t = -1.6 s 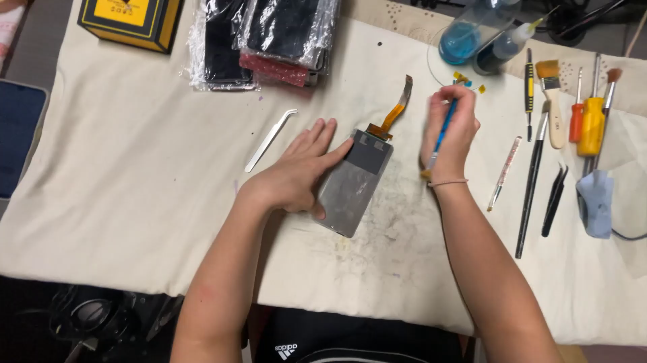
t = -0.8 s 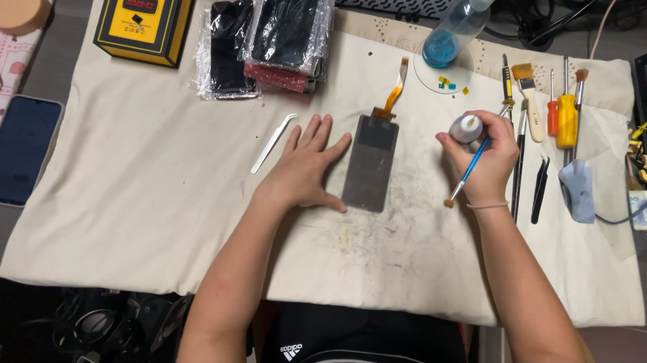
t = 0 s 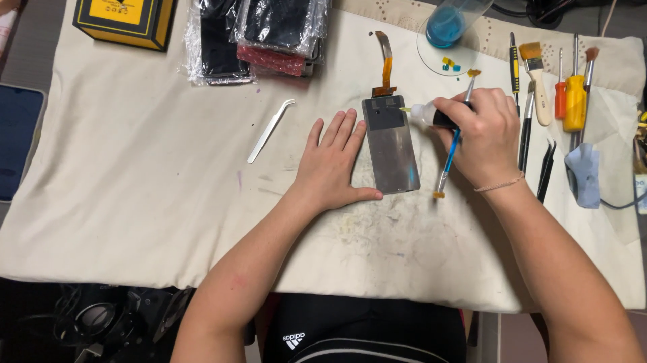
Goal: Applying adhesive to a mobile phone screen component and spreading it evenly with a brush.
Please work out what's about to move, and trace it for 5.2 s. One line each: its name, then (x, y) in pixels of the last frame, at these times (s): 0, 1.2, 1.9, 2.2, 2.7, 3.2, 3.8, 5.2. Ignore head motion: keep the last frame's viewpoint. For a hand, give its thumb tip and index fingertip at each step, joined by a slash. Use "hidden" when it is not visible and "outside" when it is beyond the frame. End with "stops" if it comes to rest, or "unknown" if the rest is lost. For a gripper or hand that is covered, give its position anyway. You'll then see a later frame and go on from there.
blue double-ended brush: (454, 141) (478, 214) (473, 185) (497, 185) (490, 190) (504, 188) (494, 157) (491, 124)
small needle-tip bottle with dark body: (443, 114) (455, 191) (453, 157) (468, 160) (463, 169) (473, 167) (469, 147) (455, 116)
right hand: (436, 122)/(439, 104) (448, 197)/(455, 182) (441, 161)/(451, 150) (449, 176)/(466, 143) (452, 186)/(454, 157) (462, 180)/(466, 152) (456, 168)/(465, 135) (444, 132)/(441, 108)

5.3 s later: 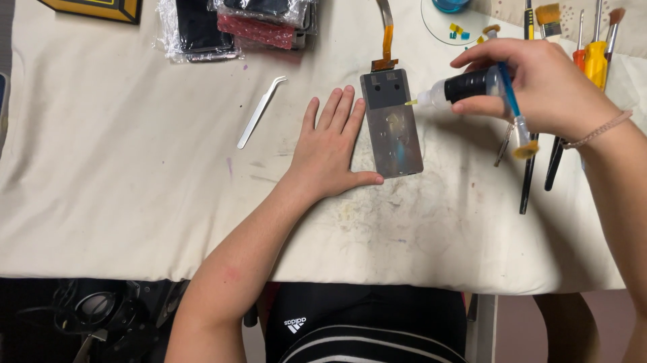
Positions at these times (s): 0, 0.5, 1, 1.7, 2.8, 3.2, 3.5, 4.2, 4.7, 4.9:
blue double-ended brush: (508, 93) (550, 95) (520, 24) (442, 62) (429, 68) (431, 87) (432, 81) (406, 62) (404, 51) (406, 56)
small needle-tip bottle with dark body: (468, 87) (488, 86) outside (493, 0) stops
right hand: (457, 112)/(456, 71) (496, 100)/(500, 71) (486, 7)/outside (399, 64)/(396, 77) (382, 71)/(379, 81) (386, 109)/(389, 122) (385, 84)/(385, 85) (371, 83)/(373, 99) (368, 70)/(374, 100) (365, 62)/(358, 72)

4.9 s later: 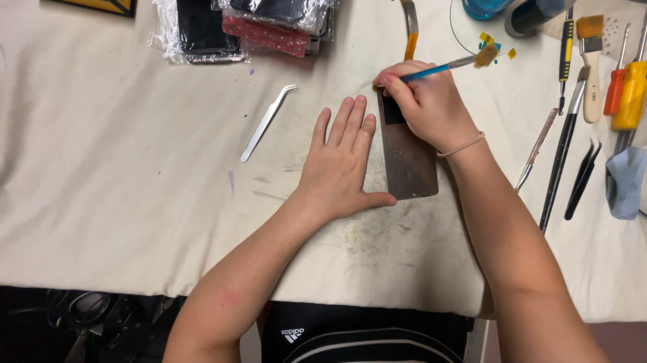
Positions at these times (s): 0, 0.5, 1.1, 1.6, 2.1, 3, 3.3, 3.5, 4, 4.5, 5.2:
blue double-ended brush: (433, 72) (453, 70) (453, 67) (466, 65) (487, 78) (470, 133) (463, 140) (476, 117) (476, 112) (484, 130) (471, 140)
right hand: (386, 75)/(377, 85) (409, 71)/(396, 86) (395, 76)/(391, 89) (421, 76)/(409, 101) (438, 73)/(423, 85) (428, 160)/(427, 174) (423, 165)/(415, 173) (426, 130)/(419, 129) (426, 134)/(417, 133) (452, 120)/(444, 121) (431, 142)/(423, 142)

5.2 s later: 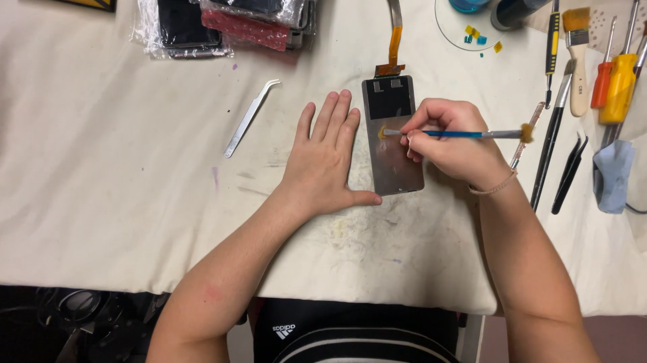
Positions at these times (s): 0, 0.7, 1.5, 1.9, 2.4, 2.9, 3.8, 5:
blue double-ended brush: (455, 134) (420, 82) (436, 163) (426, 153) (459, 165) (462, 168) (472, 107) (555, 206)
left hand: (381, 202)/(353, 109) (381, 199)/(349, 101) (381, 206)/(351, 103) (383, 202)/(351, 103) (383, 201)/(351, 102) (383, 200)/(350, 102) (384, 199)/(351, 103) (392, 144)/(352, 81)
right hand: (416, 137)/(407, 137) (388, 84)/(383, 89) (402, 165)/(397, 171) (392, 150)/(384, 152) (425, 165)/(417, 168) (428, 165)/(420, 170) (436, 102)/(430, 107) (524, 212)/(527, 241)

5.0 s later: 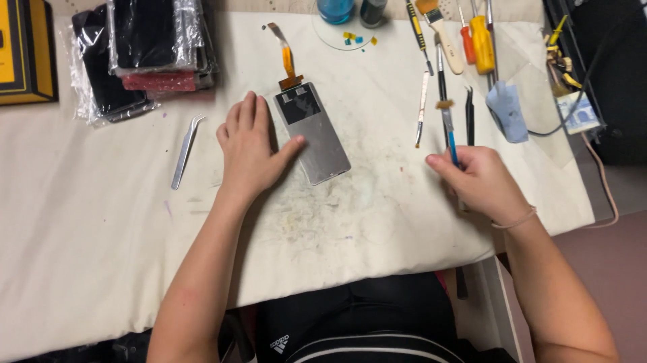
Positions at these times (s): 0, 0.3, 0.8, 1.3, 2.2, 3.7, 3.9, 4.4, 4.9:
phone screen panel with orange flex cable: (312, 134) (311, 132) (313, 132) (303, 161) (293, 147) (296, 144) (296, 145) (289, 141) (289, 142)
blue double-ended brush: (452, 147) (515, 149) (519, 155) stops
long black-handled brush: (444, 106) (444, 106) (456, 117) (483, 111) (342, 168) (352, 156) (353, 159) (355, 167) (357, 168)
left hand: (307, 139)/(262, 100) (289, 100)/(276, 91) (283, 83)/(280, 86) (254, 108)/(295, 107) (228, 104)/(279, 86) (234, 117)/(274, 89) (232, 117)/(274, 89) (238, 114)/(262, 88) (213, 112)/(266, 82)
right hand: (430, 161)/(444, 184) (504, 153)/(531, 142) (470, 153)/(460, 142) (443, 83)/(443, 77) (308, 156)/(296, 141) (322, 149)/(317, 139) (321, 151)/(317, 143) (317, 162)/(312, 156) (317, 166)/(312, 162)

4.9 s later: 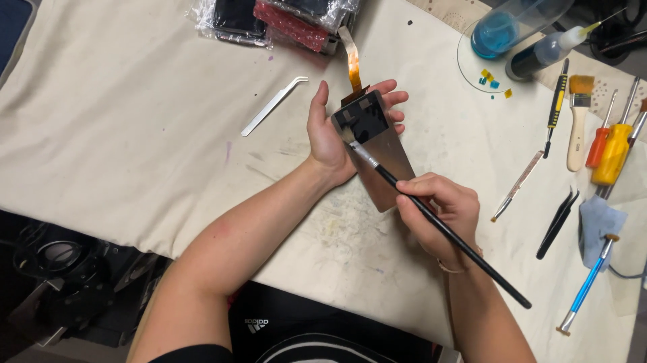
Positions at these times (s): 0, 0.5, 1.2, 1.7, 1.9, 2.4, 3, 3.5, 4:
phone screen panel with orange flex cable: (376, 151) (378, 152) (378, 155) (377, 151) (376, 147) (376, 148) (377, 155) (376, 150) (367, 134)
long black-handled brush: (431, 215) (448, 207) (456, 222) (442, 225) (441, 220) (441, 220) (454, 240) (458, 225) (446, 227)
left hand: (323, 84)/(393, 83) (329, 84)/(394, 86) (338, 84)/(400, 94) (331, 85)/(393, 87) (324, 84)/(387, 84) (324, 85)/(386, 84) (318, 81)/(398, 92) (315, 78)/(393, 91) (299, 66)/(378, 74)
right hand: (398, 195)/(397, 189) (418, 182)/(421, 174) (424, 186)/(426, 183) (405, 197)/(404, 193) (417, 188)/(416, 184) (417, 188)/(414, 184) (407, 205)/(406, 204) (432, 189)/(434, 193) (412, 195)/(412, 196)

